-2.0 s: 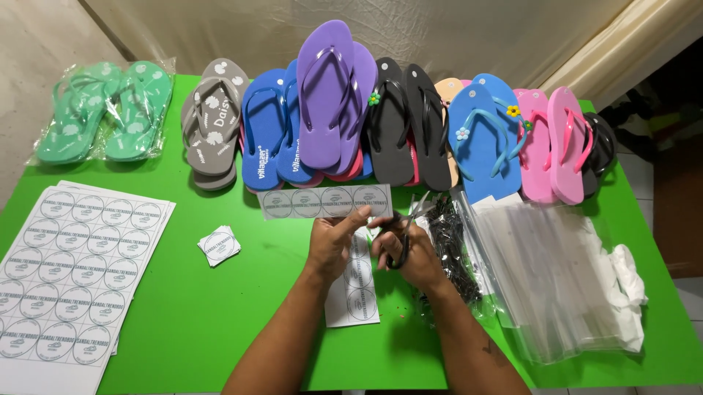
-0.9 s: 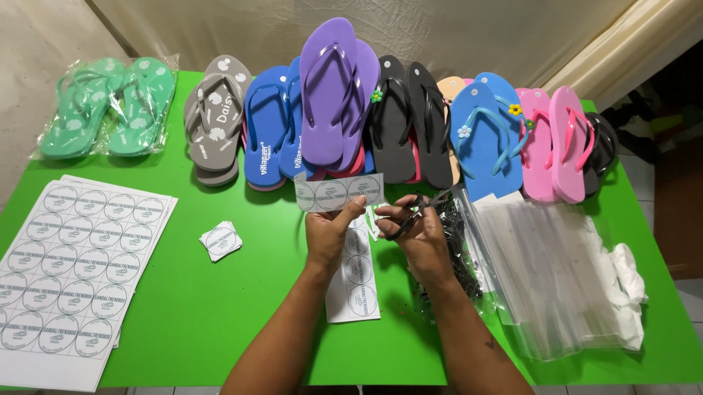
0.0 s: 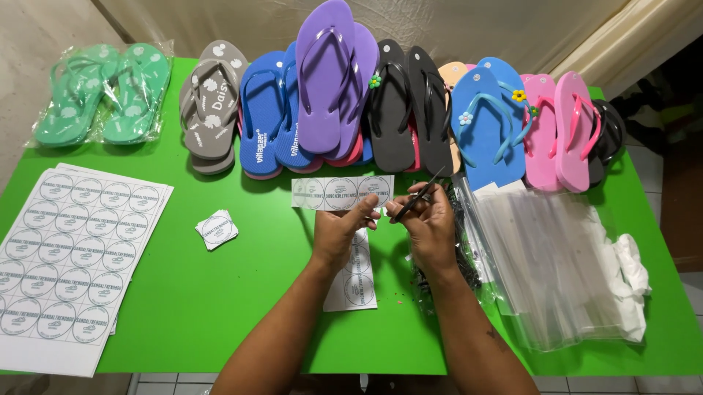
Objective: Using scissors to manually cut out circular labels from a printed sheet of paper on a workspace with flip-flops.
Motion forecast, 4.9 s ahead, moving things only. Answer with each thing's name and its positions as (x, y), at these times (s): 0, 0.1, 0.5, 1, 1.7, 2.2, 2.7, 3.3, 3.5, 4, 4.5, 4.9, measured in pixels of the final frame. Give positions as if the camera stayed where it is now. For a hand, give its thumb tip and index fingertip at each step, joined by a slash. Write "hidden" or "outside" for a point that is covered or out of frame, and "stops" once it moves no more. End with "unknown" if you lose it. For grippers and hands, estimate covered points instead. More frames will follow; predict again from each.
strip of printed circular labels: (342, 192) (339, 197) (344, 191) (325, 179) (331, 185) stops
black-handled scissors: (416, 197) (415, 199) (426, 195) (399, 213) (389, 226) (389, 225) (388, 223) stops
left hand: (375, 202)/(370, 201) (381, 206)/(373, 209) (387, 199)/(383, 213) (372, 181)/(370, 189) (374, 196)/(367, 193) (380, 192)/(374, 190) (379, 191)/(372, 188) (379, 193)/(372, 189) (378, 193)/(371, 189) (378, 190)/(370, 186) stops
right hand: (388, 203)/(411, 190) (388, 205)/(410, 190) (399, 201)/(421, 185) (390, 215)/(380, 231) (377, 230)/(375, 246) (377, 229)/(385, 250) (375, 224)/(386, 249) (375, 223)/(386, 249) (375, 223)/(386, 249) (375, 225)/(383, 249) stops

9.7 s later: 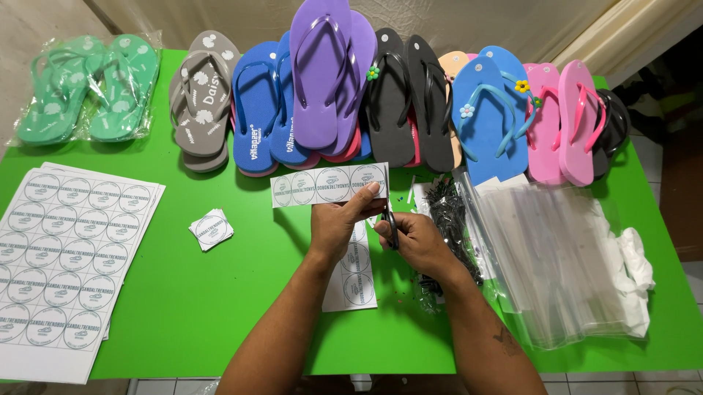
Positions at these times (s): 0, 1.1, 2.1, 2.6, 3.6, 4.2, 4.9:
strip of printed circular labels: (330, 184) (332, 186) (332, 186) (328, 185) (338, 191) (343, 191) (352, 183)
black-handled scissors: (390, 212) (392, 211) (392, 211) (397, 206) (435, 194) (435, 199) (451, 194)
left hand: (379, 189)/(374, 190) (380, 193)/(377, 194) (380, 192)/(376, 191) (378, 188)/(374, 191) (387, 196)/(380, 198) (390, 199)/(383, 200) (377, 188)/(374, 194)
right hand: (374, 220)/(380, 245) (376, 217)/(383, 243) (374, 218)/(384, 244) (381, 209)/(386, 240) (407, 196)/(431, 188) (401, 199)/(429, 191) (423, 187)/(449, 181)

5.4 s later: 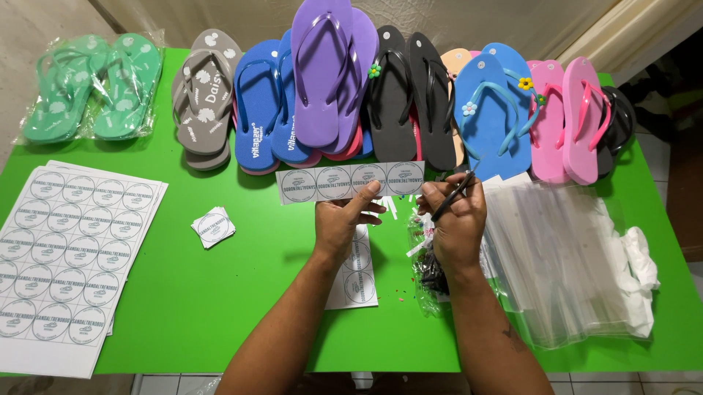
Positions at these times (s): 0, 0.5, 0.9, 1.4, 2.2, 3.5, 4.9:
strip of printed circular labels: (350, 182) (319, 171) (337, 176) (351, 183) (352, 183) (347, 182) (344, 180)
black-handled scissors: (454, 194) (394, 219) (385, 232) (390, 226) (389, 225) (386, 223) (384, 220)
left hand: (377, 188)/(374, 193) (348, 172)/(346, 177) (362, 184)/(356, 179) (378, 191)/(373, 188) (380, 189)/(374, 187) (377, 185)/(371, 182) (374, 182)/(370, 183)
right hand: (428, 186)/(448, 180) (378, 222)/(376, 244) (370, 238)/(378, 258) (371, 225)/(384, 259) (369, 225)/(385, 259) (370, 228)/(377, 257) (367, 227)/(378, 256)

